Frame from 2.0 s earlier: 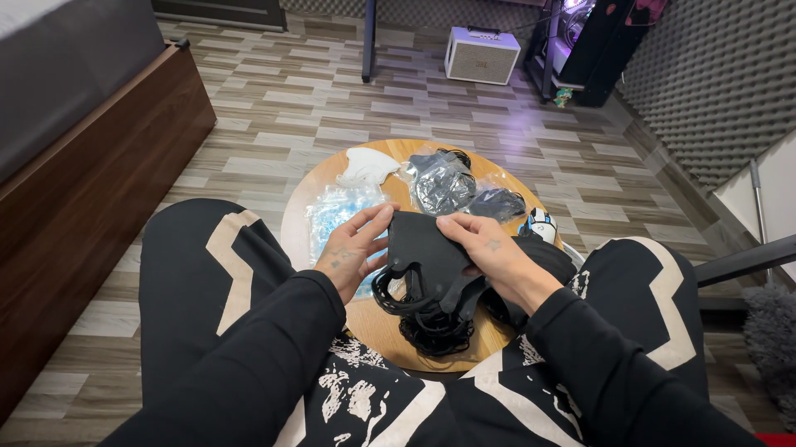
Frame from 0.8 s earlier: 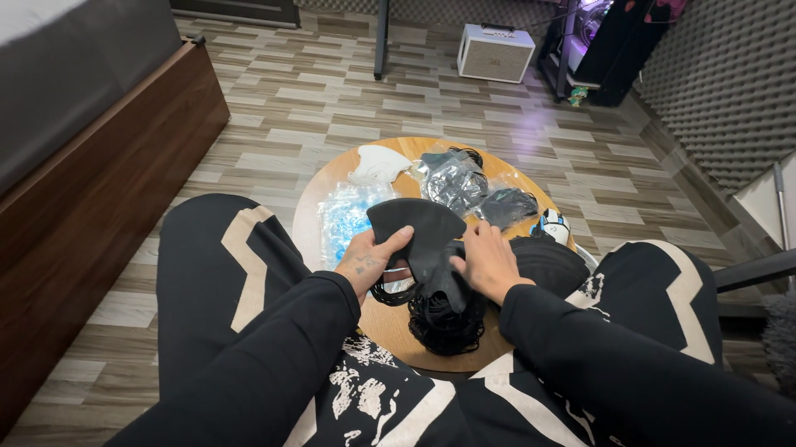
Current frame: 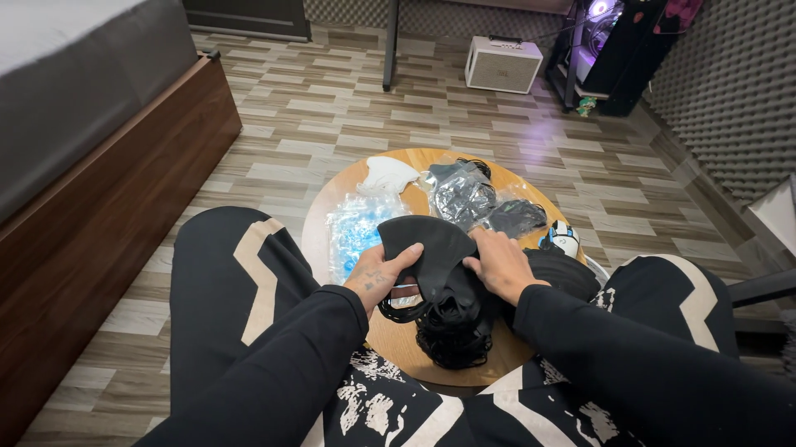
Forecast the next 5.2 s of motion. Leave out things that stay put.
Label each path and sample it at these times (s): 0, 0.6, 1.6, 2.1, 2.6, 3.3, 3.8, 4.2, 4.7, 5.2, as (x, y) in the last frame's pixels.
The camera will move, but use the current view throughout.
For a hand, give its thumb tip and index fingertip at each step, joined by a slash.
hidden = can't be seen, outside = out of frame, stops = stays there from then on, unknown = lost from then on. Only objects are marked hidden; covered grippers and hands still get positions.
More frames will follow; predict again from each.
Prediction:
stack of black face masks: (425, 248) (414, 240) (429, 262) (439, 258) (440, 254) (413, 244) (420, 244) (433, 246) (428, 253) (424, 254)
black face mask: (465, 281) (509, 257) (439, 262) hidden hidden hidden hidden hidden hidden hidden
left hand: (421, 247)/(416, 256) (410, 236)/(404, 249) (414, 213)/(432, 247) (414, 210)/(413, 218) (401, 206)/(415, 215) (410, 243)/(403, 250) (417, 245)/(408, 254) (422, 248)/(423, 254) (417, 254)/(418, 260) (415, 255)/(415, 262)
right hand: (468, 261)/(475, 245) (529, 228)/(525, 224) (451, 231)/(455, 225) (457, 224)/(450, 237) (455, 223)/(447, 234) (464, 262)/(467, 255) (537, 219)/(546, 219) (563, 246)/(574, 242) (556, 250)/(565, 241) (549, 252)/(574, 231)

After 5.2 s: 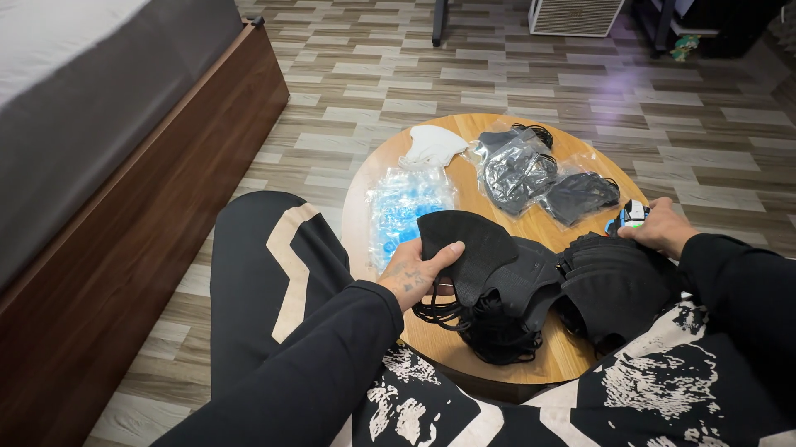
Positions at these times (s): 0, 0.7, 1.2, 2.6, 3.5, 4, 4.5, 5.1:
stack of black face masks: (468, 245) (467, 245) (463, 236) (470, 235) (477, 243) (483, 252) (489, 255) (493, 249)
black face mask: (527, 272) (527, 272) (527, 272) (523, 280) (485, 270) (488, 277) hidden hidden
small white and blue gadget: (631, 217) (631, 217) (640, 232) stops
left hand: (457, 247)/(458, 252) (457, 248)/(458, 251) (452, 240)/(454, 243) (464, 236)/(458, 240) (476, 243)/(471, 251) (472, 221)/(480, 240) (445, 204)/(452, 193) (462, 213)/(466, 216)
right hand: (620, 232)/(656, 207) (622, 235)/(641, 201) (631, 183)/(662, 152) (553, 252)/(546, 240) (504, 225)/(514, 214) (505, 222)/(513, 207) (515, 220)/(501, 228) (519, 212)/(506, 220)

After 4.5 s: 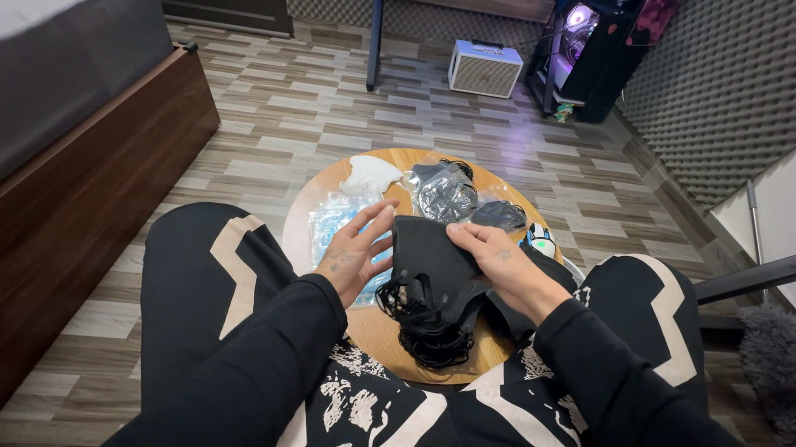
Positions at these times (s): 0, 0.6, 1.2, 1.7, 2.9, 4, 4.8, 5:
stack of black face masks: (429, 257) (432, 253) (400, 238) (408, 242) (418, 253) (430, 265) (424, 259) (422, 257)
left hand: (394, 209)/(398, 206) (408, 217)/(409, 228) (397, 242)/(389, 250) (403, 247)/(394, 253) (413, 254)/(405, 262) (398, 216)/(410, 220) (414, 256)/(405, 263) (407, 257)/(406, 264)
right hand: (449, 228)/(438, 237) (452, 222)/(442, 230) (457, 271)/(462, 256) (456, 282)/(468, 264) (453, 241)/(450, 237) (450, 233)/(439, 252) (527, 221)/(540, 224) (535, 234)/(551, 229)

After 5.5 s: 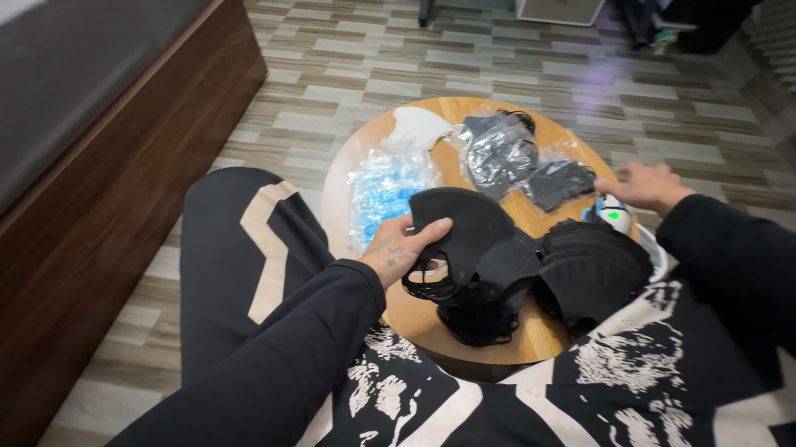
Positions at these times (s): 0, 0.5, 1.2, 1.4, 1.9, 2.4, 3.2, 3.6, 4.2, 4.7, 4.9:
stack of black face masks: (460, 225) (471, 226) (474, 225) (474, 223) (455, 211) (466, 228) (478, 252) (480, 242) (461, 223) stops
black face mask: hidden hidden (517, 262) (520, 258) (507, 277) (476, 232) hidden hidden hidden hidden hidden
left hand: (444, 224)/(444, 230) (463, 223)/(451, 229) (461, 223)/(451, 226) (458, 222)/(448, 224) (444, 212)/(434, 217) (456, 207)/(452, 207) (449, 193)/(461, 194) (470, 203)/(466, 218) (455, 216)/(442, 222) (459, 225)/(447, 227) (458, 224)/(447, 227)
right hand: (596, 187)/(620, 173) (507, 257)/(527, 232) (533, 242)/(540, 237) (541, 237)/(536, 228) (540, 248)/(520, 245) (487, 210)/(495, 202) (505, 215)/(484, 224) (503, 193)/(491, 213) (505, 252)/(520, 229) (507, 256)/(529, 226) (519, 240)/(531, 233)

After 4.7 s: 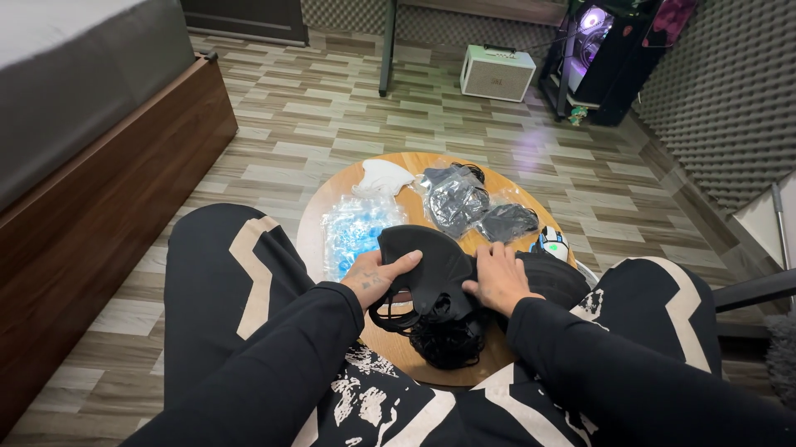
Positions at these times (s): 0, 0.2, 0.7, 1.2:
stack of black face masks: (425, 258) (424, 256) (416, 245) (427, 261)
black face mask: hidden (465, 285) (517, 262) (441, 265)
left hand: (421, 254)/(412, 261) (420, 254)/(411, 261) (415, 240)/(406, 251) (428, 262)/(423, 273)
right hand: (463, 287)/(479, 261) (472, 273)/(481, 266) (529, 244)/(525, 237) (454, 251)/(458, 244)

